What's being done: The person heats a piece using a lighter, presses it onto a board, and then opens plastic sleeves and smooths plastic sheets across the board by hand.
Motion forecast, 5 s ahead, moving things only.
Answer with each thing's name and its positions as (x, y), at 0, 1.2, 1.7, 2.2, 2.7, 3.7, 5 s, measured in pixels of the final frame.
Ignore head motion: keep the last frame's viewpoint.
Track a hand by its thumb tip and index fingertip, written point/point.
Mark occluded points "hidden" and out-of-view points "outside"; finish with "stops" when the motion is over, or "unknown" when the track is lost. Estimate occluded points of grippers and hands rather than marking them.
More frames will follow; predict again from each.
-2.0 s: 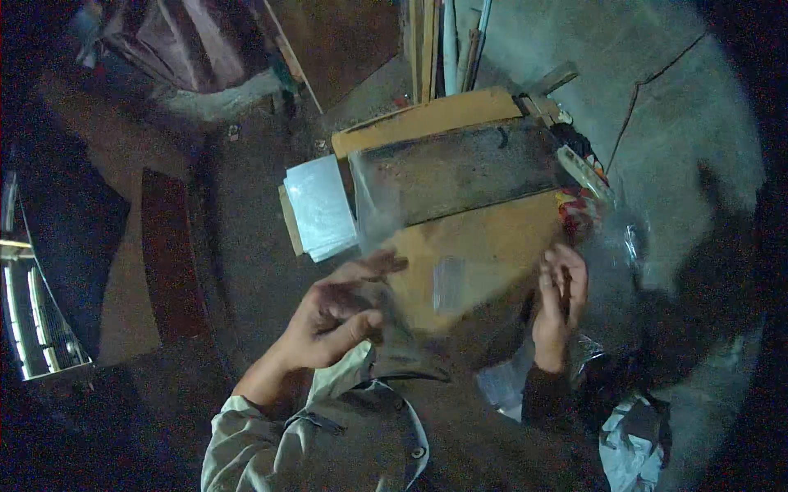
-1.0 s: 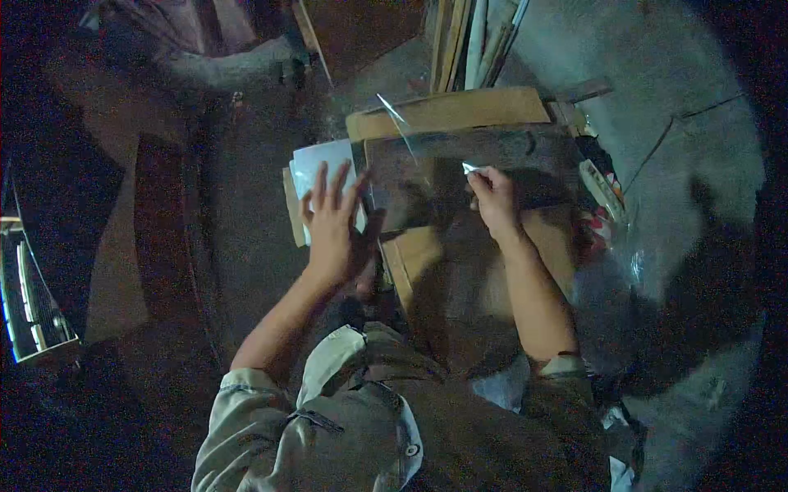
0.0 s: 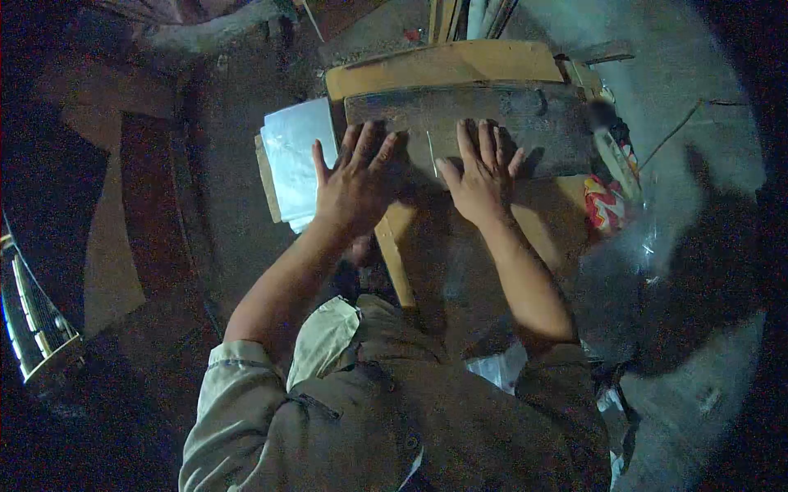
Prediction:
small clear plastic strip: hidden hidden hidden hidden hidden (469, 251) (461, 280)
left hand: (395, 184)/(393, 136) (396, 227)/(402, 180) (402, 243)/(401, 191) (396, 250)/(396, 196) (400, 273)/(396, 223) (410, 312)/(416, 280) (449, 287)/(453, 284)
right hand: (444, 163)/(465, 124) (463, 197)/(471, 159) (463, 208)/(473, 167) (470, 207)/(482, 167) (483, 214)/(504, 178) (462, 263)/(473, 263) (470, 298)/(469, 288)

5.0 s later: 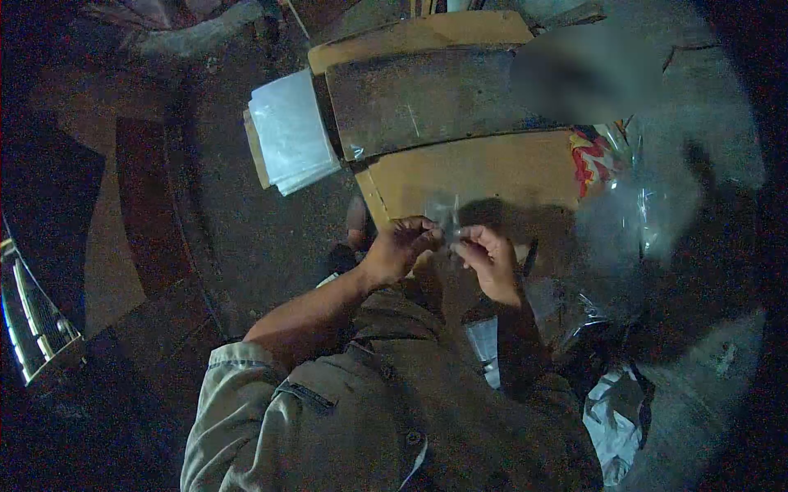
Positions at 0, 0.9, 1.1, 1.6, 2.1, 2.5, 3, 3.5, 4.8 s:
curved dark incense coil piece: (515, 60) (515, 60) (515, 60) (515, 60) (515, 60) (515, 60) (515, 60) (515, 60) (458, 104)
small clear plastic strip: (448, 228) (438, 233) (439, 229) (435, 215) (430, 161) (434, 154) (427, 147) (425, 141) (424, 141)
left hand: (436, 234)/(441, 233) (417, 221)/(423, 221) (423, 220)/(428, 219) (422, 200)/(424, 200) (412, 202)/(404, 172) (454, 199)/(432, 158) (455, 189)/(426, 153) (457, 188)/(427, 145) (453, 189)/(426, 145)
right hand: (460, 245)/(458, 237) (476, 222)/(489, 204) (451, 229)/(449, 221) (445, 209)/(443, 212) (435, 153)/(435, 157) (443, 162)/(438, 154) (438, 158)/(436, 159) (446, 147)/(444, 146) (472, 112)/(475, 105)

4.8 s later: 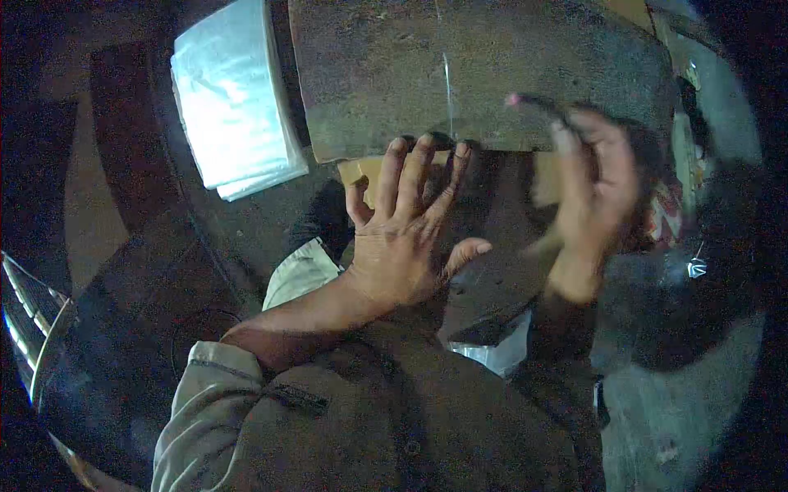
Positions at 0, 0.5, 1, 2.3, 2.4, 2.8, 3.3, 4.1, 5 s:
curved dark incense coil piece: (544, 107) (485, 133) (487, 128) (617, 84) stops
large clear plastic sleeve: (447, 73) (447, 73) (447, 73) (448, 72) (453, 102) (429, 287) (678, 380) (637, 326) (634, 374)
small clear plastic strip: (459, 148) (459, 147) (458, 146) (458, 152) (457, 177) hidden hidden hidden hidden
right hand: (562, 134)/(571, 119) (514, 152)/(516, 136) (518, 149)/(520, 134) (464, 160)/(468, 157) (470, 204)/(466, 188) (427, 346)/(419, 317) (616, 418)/(618, 407) (624, 364)/(626, 368) (540, 408)/(539, 400)

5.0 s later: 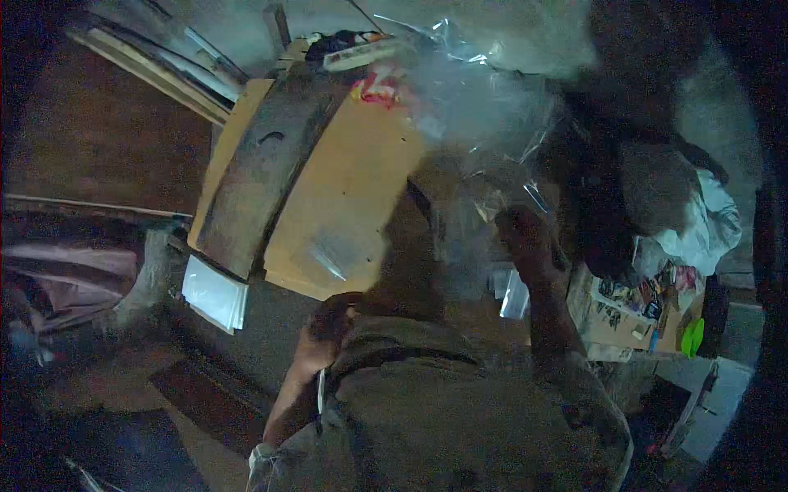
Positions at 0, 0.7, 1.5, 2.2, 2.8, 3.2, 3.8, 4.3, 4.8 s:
large clear plastic sleeve: (496, 197) (349, 287) (345, 302) (332, 286) (274, 304) (242, 322) (251, 319) (257, 332) (228, 291)
left hand: (355, 314)/(357, 294) (288, 309)/(310, 280) (312, 315)/(313, 310) (307, 313)/(296, 295) (249, 330)/(253, 330) (194, 338)/(216, 305) (207, 324)/(217, 322) (199, 327)/(207, 323) (222, 340)/(242, 319)
right hand: (503, 219)/(502, 219) (404, 276)/(412, 236) (379, 307)/(364, 288) (364, 307)/(368, 296) (297, 316)/(302, 308) (262, 282)/(265, 283) (266, 237)/(266, 238) (278, 295)/(275, 285) (260, 303)/(264, 305)

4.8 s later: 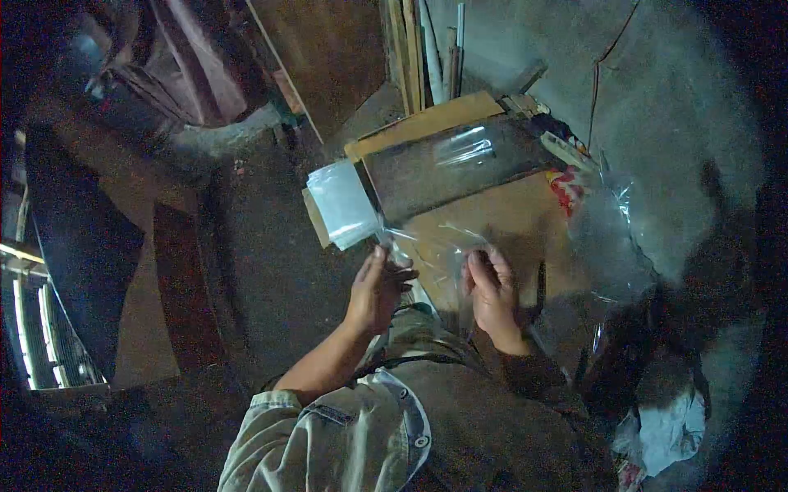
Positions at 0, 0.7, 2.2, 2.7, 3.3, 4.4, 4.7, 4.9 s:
large clear plastic sleeve: (437, 221) (451, 274) (420, 176) (422, 184) (422, 180) stops
left hand: (377, 248)/(395, 248) (406, 256)/(397, 242) (400, 208)/(384, 183) (406, 204)/(389, 170) (407, 198)/(398, 167) (407, 214)/(397, 181) (414, 224)/(402, 190) (426, 242)/(413, 204)
right hand: (476, 254)/(472, 258) (502, 246)/(505, 235) (449, 155)/(448, 136) (420, 174)/(416, 148) (429, 179)/(426, 154) (446, 189)/(442, 165) (451, 196)/(447, 171) (461, 201)/(464, 181)

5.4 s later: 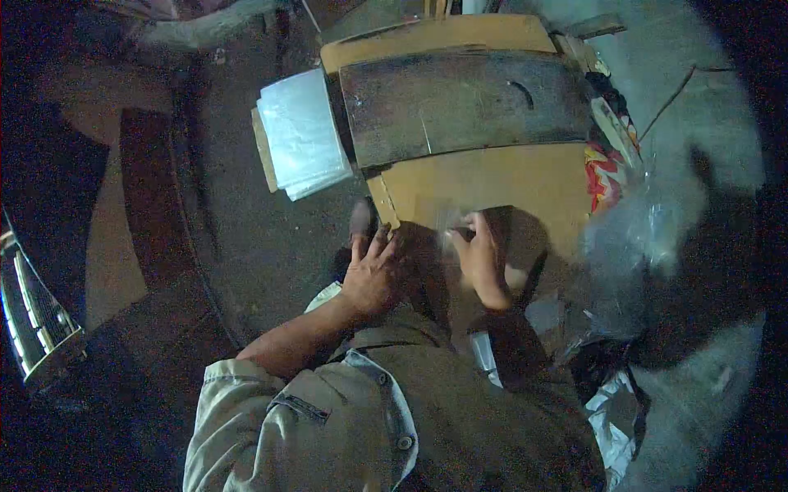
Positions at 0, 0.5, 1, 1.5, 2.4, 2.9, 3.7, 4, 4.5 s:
small clear plastic strip: (448, 228) (451, 235) (452, 266) (454, 252) (434, 230) (446, 176) (437, 155) stops
left hand: (402, 279)/(411, 244) (406, 282)/(412, 249) (461, 279)/(463, 253) (437, 247)/(447, 250) (425, 218)/(420, 223) (408, 213)/(404, 200) (460, 203)/(434, 157) stops
right hand: (448, 232)/(466, 220) (459, 229)/(467, 227) (476, 278)/(467, 256) (460, 260)/(481, 231) (449, 245)/(447, 244) (449, 172)/(447, 175) (448, 168)/(448, 165) (477, 145)/(482, 141) (523, 96)/(540, 98)

